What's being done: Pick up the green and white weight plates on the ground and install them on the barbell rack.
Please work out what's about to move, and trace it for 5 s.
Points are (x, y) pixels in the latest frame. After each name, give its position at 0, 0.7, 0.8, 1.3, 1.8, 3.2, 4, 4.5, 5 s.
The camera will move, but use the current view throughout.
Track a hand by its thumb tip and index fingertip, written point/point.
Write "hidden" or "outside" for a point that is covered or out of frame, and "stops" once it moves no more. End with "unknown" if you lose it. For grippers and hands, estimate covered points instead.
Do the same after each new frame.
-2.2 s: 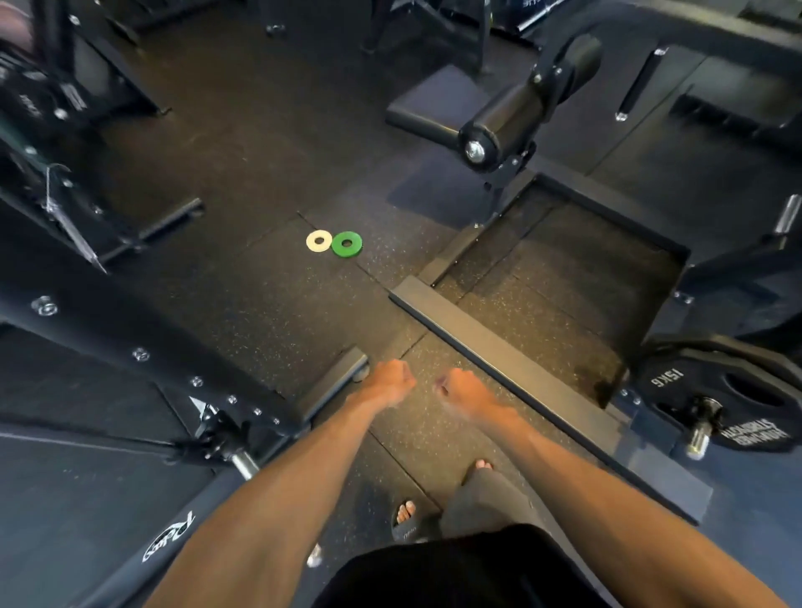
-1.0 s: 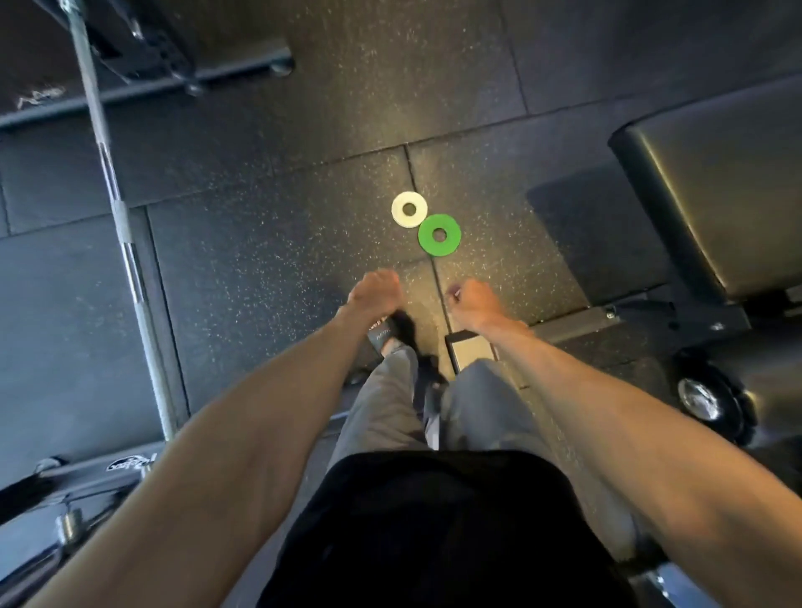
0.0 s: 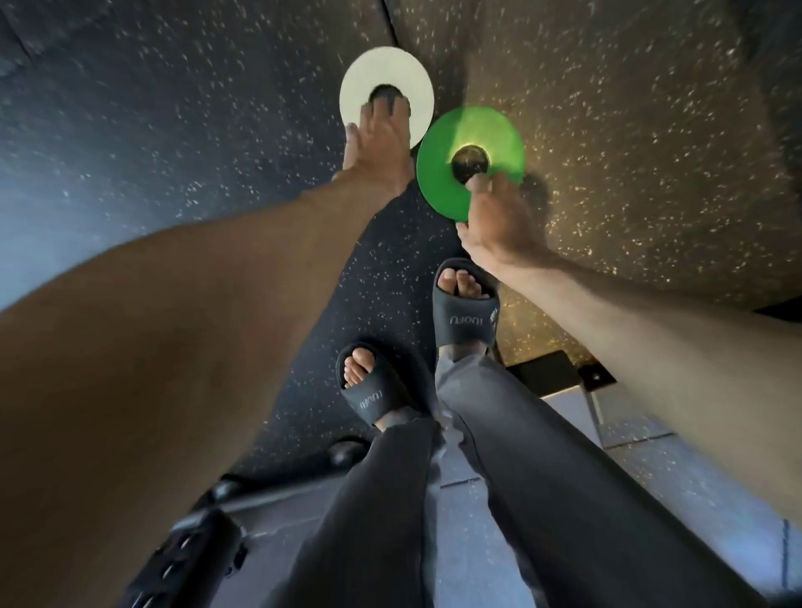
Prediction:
green Rogue weight plate: (470, 163) (470, 184) (470, 204) (376, 506) hidden outside outside outside outside
white Rogue weight plate: (386, 98) (413, 111) (411, 142) outside hidden outside outside outside outside
left hand: (401, 163)/(396, 111) (417, 123)/(409, 92) (409, 143)/(398, 126) (183, 574)/(180, 504) unknown
right hand: (466, 227)/(480, 194) (446, 238)/(478, 203) (440, 235)/(476, 215) outside/(429, 544) unknown

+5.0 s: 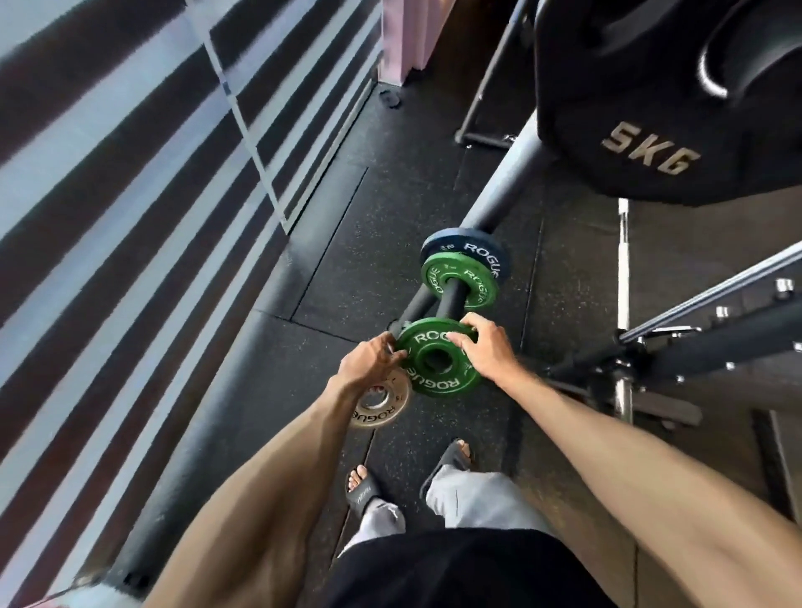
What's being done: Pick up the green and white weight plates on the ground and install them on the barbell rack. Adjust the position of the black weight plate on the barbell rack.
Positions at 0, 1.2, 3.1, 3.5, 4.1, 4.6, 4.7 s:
green Rogue weight plate: (437, 357) (454, 287) (460, 272) stops
white Rogue weight plate: (377, 395) (427, 335) (461, 283) (462, 272) (459, 279) stops
left hand: (404, 350)/(393, 343) (440, 277)/(434, 300) (416, 270)/(414, 258) (441, 243)/(422, 251) (441, 206)/(450, 214) outside outside
right hand: (449, 334)/(460, 333) (474, 291)/(480, 300) (481, 293)/(506, 280) (488, 285)/(510, 274) (480, 249)/(488, 249) outside/(531, 27) outside

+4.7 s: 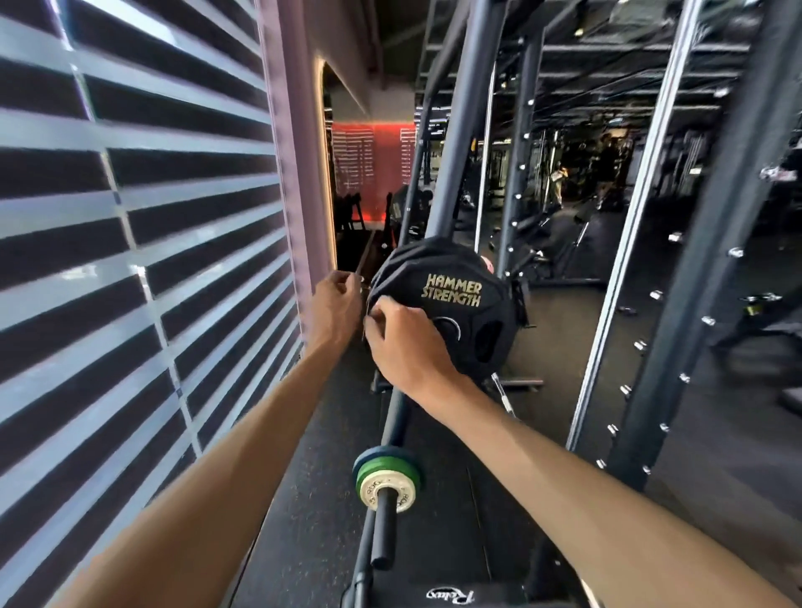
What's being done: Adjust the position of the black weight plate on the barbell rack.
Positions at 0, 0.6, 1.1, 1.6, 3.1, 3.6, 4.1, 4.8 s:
black 5 kg weight plate: (445, 323) (439, 333) (438, 327) (435, 321) (457, 309) hidden hidden hidden
left hand: (353, 274)/(362, 283) (409, 279)/(398, 260) (421, 273)/(405, 247) (424, 264)/(404, 251) (268, 469)/(265, 481) (215, 511)/(214, 523) (239, 422)/(238, 430) (287, 336)/(286, 343)
right hand: (373, 313)/(375, 321) (483, 284)/(500, 284) (495, 286)/(503, 284) (496, 292)/(499, 296) (304, 482)/(310, 487) (233, 507)/(239, 512) (258, 421)/(260, 426) (302, 335)/(302, 337)

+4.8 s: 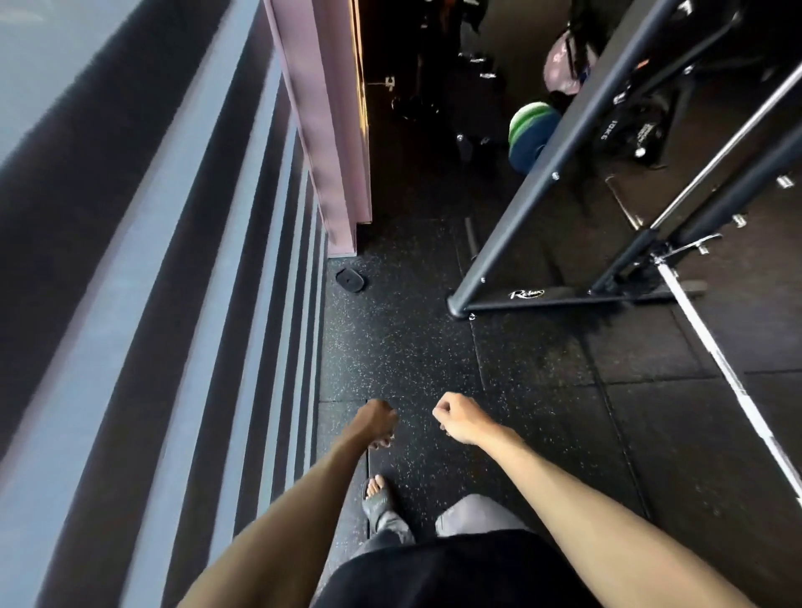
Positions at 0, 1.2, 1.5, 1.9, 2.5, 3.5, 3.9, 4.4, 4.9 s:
white Rogue weight plate: (525, 115) (525, 115) (525, 115) (525, 115) (525, 115) (542, 117) (545, 111) (559, 40) (559, 40)
green Rogue weight plate: (530, 123) (530, 123) (530, 123) (530, 123) (530, 123) (544, 124) (546, 118) (548, 103) (550, 89)
green Rogue weight plate: (534, 129) (534, 129) (534, 129) (534, 129) (534, 129) (546, 125) (548, 118) (551, 101) (553, 86)
left hand: (392, 411)/(392, 423) (437, 112)/(435, 113) (466, 92)/(462, 100) (511, 88)/(507, 87) (536, 111)/(532, 112) (547, 119)/(544, 115) (556, 112)/(553, 122) (626, 16)/(620, 21) outside
right hand: (435, 409)/(436, 416) (453, 118)/(453, 122) (474, 101)/(472, 107) (498, 102)/(492, 110) (503, 114)/(497, 121) (531, 124)/(519, 130) (536, 115)/(523, 125) (596, 15)/(585, 30) outside

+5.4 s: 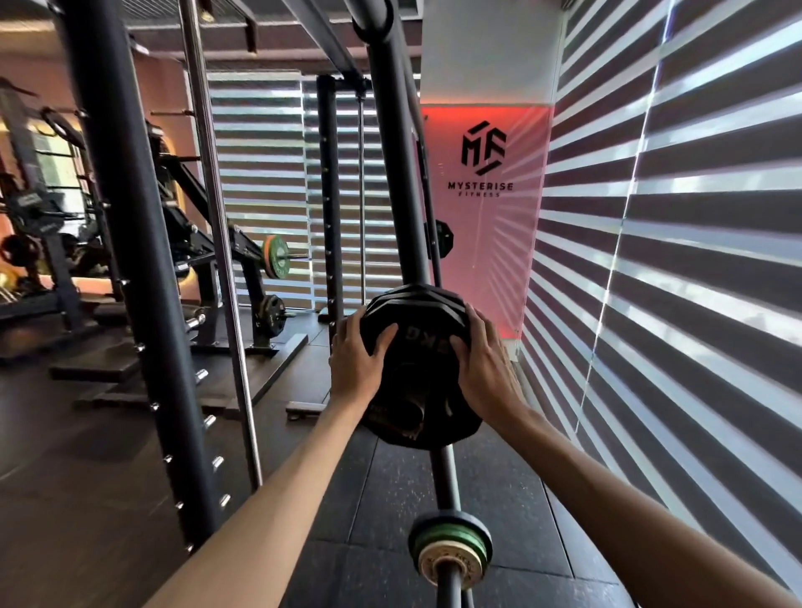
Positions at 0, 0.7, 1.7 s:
left hand: (393, 322)/(368, 309) (379, 327)/(360, 324) (358, 307)/(367, 324)
right hand: (455, 338)/(465, 306) (446, 319)/(453, 300) (472, 308)/(464, 317)

